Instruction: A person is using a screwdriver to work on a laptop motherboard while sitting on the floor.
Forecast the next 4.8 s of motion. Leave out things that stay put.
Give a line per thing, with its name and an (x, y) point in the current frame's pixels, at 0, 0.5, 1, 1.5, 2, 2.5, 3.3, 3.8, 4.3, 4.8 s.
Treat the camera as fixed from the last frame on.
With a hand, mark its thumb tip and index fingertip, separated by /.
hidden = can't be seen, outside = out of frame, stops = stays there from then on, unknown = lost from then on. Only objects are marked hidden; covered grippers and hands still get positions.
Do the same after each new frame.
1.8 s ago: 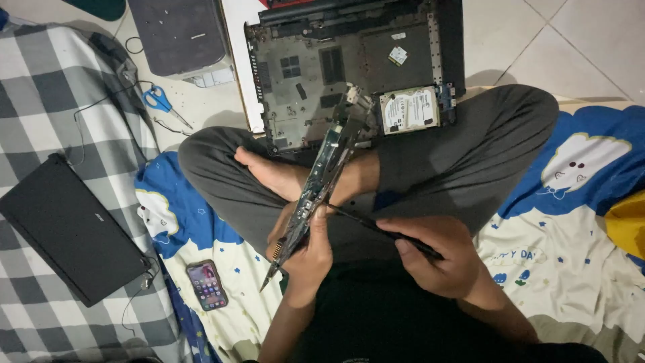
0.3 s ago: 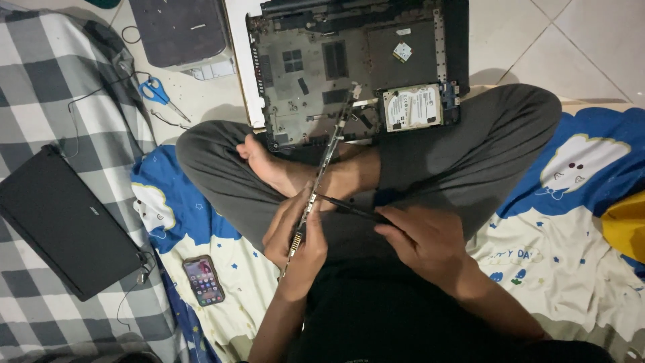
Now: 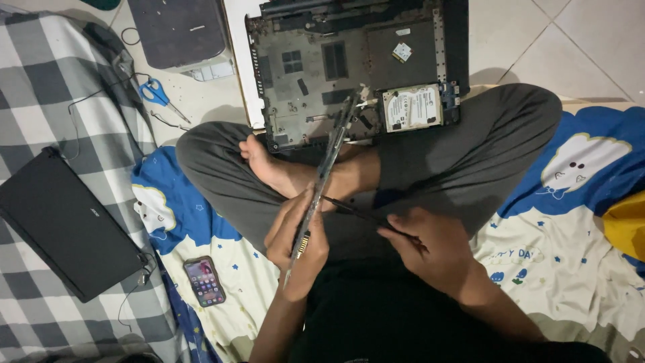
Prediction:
blue laptop motherboard with fan: (322, 182) (321, 180) (321, 177) (327, 172) (329, 173) (337, 168) (336, 170) (345, 165) (290, 137) (308, 144)
black screwdriver: (375, 220) (372, 214) (373, 212) (381, 211) (382, 205) (382, 210) (382, 213) (389, 206) (402, 203) (383, 202)
left hand: (317, 200)/(312, 190) (312, 200)/(310, 186) (314, 198)/(311, 184) (317, 194)/(315, 181) (327, 197)/(324, 184) (326, 198)/(326, 183) (324, 196)/(322, 182) (328, 197)/(326, 177) (279, 171)/(257, 157) (295, 182)/(273, 167)
right hand: (382, 229)/(390, 221) (380, 228)/(383, 212) (381, 227)/(384, 207) (389, 222)/(398, 207) (397, 219)/(398, 199) (394, 223)/(388, 208) (387, 228)/(386, 207) (394, 217)/(392, 198) (401, 208)/(395, 190) (381, 207)/(376, 189)

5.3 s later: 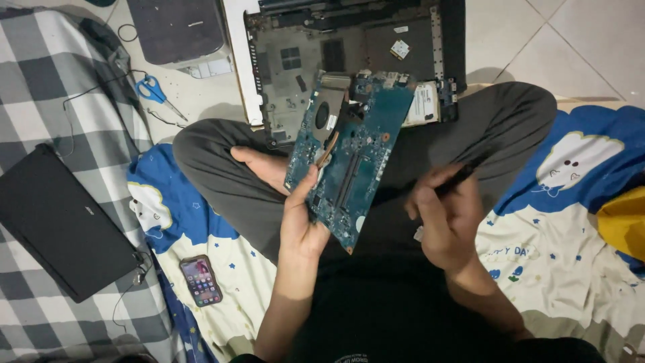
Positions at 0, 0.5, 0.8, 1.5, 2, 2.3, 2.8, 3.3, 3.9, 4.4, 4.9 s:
blue laptop motherboard with fan: (345, 151) (344, 154) (356, 177) (366, 179) (357, 180) (305, 169) (295, 178) (300, 183) (305, 184) (301, 181) (310, 184)
black screwdriver: (438, 179) (461, 172) (470, 181) (467, 178) (450, 175) (435, 181) (373, 215) stops
left hand: (320, 159)/(331, 155) (330, 186)/(318, 179) (355, 211)/(337, 194) (361, 209)/(354, 201) (357, 196)/(351, 197) (311, 198)/(280, 184) (307, 191)/(276, 185) (319, 190)/(295, 192) (325, 189)/(300, 198) (323, 192)/(295, 194) (315, 195)/(309, 206)
right hand: (426, 187)/(430, 187) (393, 189)/(438, 183) (375, 207)/(437, 189) (378, 204)/(436, 182) (369, 202)/(417, 182) (420, 187)/(420, 199) (379, 227)/(366, 202) (379, 223)/(367, 200) (386, 227)/(376, 206) (383, 223)/(376, 204) (379, 226)/(379, 206)

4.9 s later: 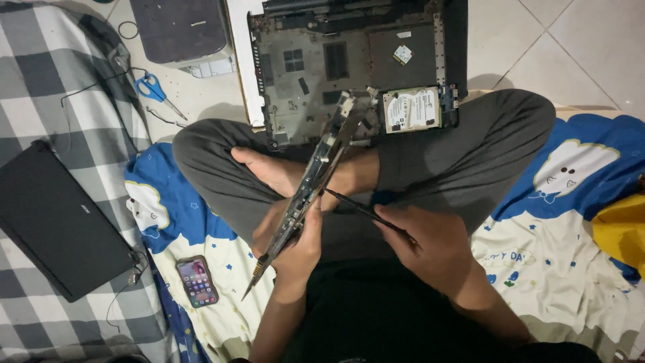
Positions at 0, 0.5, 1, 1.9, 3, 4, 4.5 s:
blue laptop motherboard with fan: (311, 185) (305, 183) (297, 179) (297, 175) stops
black screwdriver: (373, 216) (373, 211) (365, 209) (372, 205) (363, 206) stops
left hand: (316, 196)/(310, 206) (315, 197)/(305, 202) (311, 187)/(303, 200) (310, 190)/(292, 196) (305, 185)/(298, 190) (304, 191)/(294, 195) (306, 194)/(297, 198)
right hand: (380, 229)/(379, 208) (386, 232)/(392, 215) (379, 223)/(383, 207) (374, 225)/(391, 196) (369, 217)/(373, 200) (372, 213)/(375, 199) (378, 213)/(377, 198)

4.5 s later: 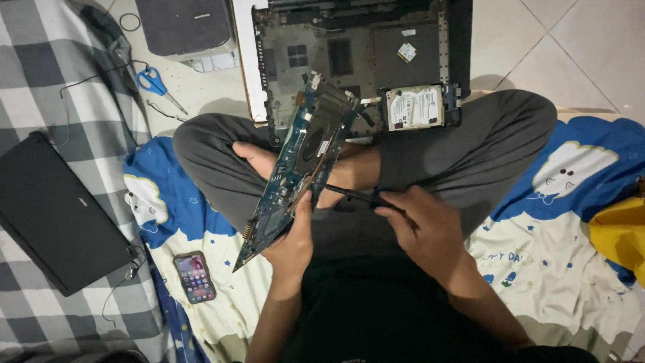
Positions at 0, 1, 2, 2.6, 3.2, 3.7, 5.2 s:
blue laptop motherboard with fan: (299, 168) (303, 165) (313, 157) (313, 156) (317, 154) (314, 154) (317, 149)
black screwdriver: (370, 200) (375, 203) (378, 200) (389, 195) (381, 197) (376, 194) (374, 191)
left hand: (311, 189)/(302, 192) (316, 191)/(307, 188) (309, 199)/(310, 191) (308, 194)/(305, 177) (304, 195)/(310, 190) (305, 190)/(312, 190) (303, 187)/(310, 198)
right hand: (382, 209)/(381, 194) (386, 217)/(389, 205) (389, 211)/(389, 198) (396, 204)/(398, 186) (383, 209)/(385, 198) (386, 208)/(393, 196) (383, 205)/(387, 189)

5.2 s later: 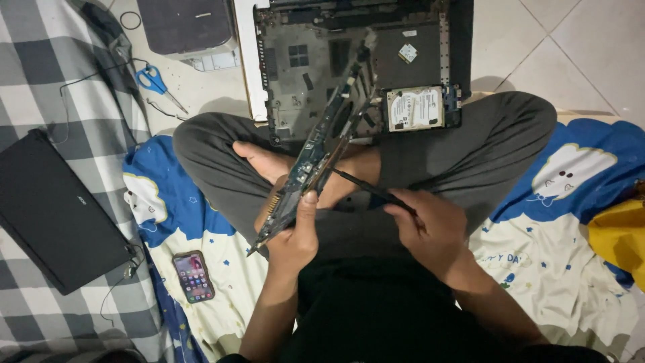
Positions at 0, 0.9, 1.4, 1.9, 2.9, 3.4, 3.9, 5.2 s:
blue laptop motherboard with fan: (321, 149) (325, 149) (325, 151) (337, 157) (324, 151) (331, 152) (338, 152) (346, 158)
black screwdriver: (377, 192) (383, 195) (378, 197) (381, 194) (370, 196) (371, 191) (444, 172) (513, 163)
left hand: (307, 186)/(313, 198) (307, 182)/(314, 184) (306, 188)/(314, 188) (314, 194)/(319, 183) (307, 188)/(311, 179) (308, 192)/(312, 185) (294, 168)/(296, 174) (309, 181)/(304, 161)
right hand: (386, 206)/(390, 190) (388, 203)/(395, 193) (384, 210)/(380, 193) (391, 199)/(385, 188) (376, 210)/(375, 196) (383, 192)/(369, 210) (445, 184)/(447, 172) (484, 155)/(494, 164)

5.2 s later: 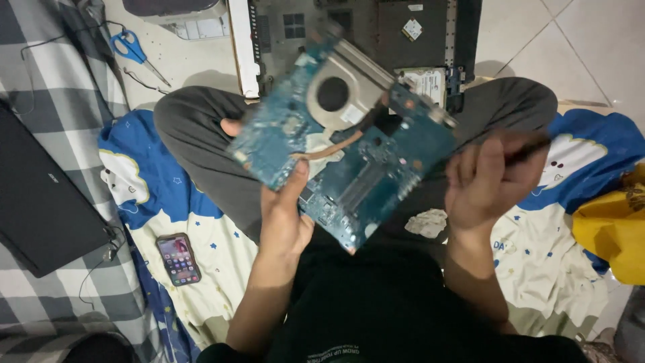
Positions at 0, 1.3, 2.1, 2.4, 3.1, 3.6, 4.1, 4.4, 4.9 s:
blue laptop motherboard with fan: (343, 141) (349, 141) (348, 156) (351, 158) (308, 207) (281, 235) (271, 225) (272, 223) (283, 220)
black screwdriver: (524, 152) (396, 186) hidden hidden hidden hidden hidden hidden hidden
left hand: (303, 164)/(297, 143) (327, 189)/(313, 151) (333, 177)/(317, 145) (333, 170)/(324, 149) (288, 217)/(282, 215) (261, 243)/(259, 222) (245, 268)/(260, 217) (247, 230)/(193, 217) (245, 241)/(271, 221)
right hand: (494, 142)/(503, 152) (360, 175)/(370, 168) (371, 247)/(349, 182) (375, 217)/(345, 176) (340, 246)/(288, 219) (309, 302)/(273, 240) (334, 250)/(279, 219) (340, 239)/(283, 214) (345, 234)/(285, 218)

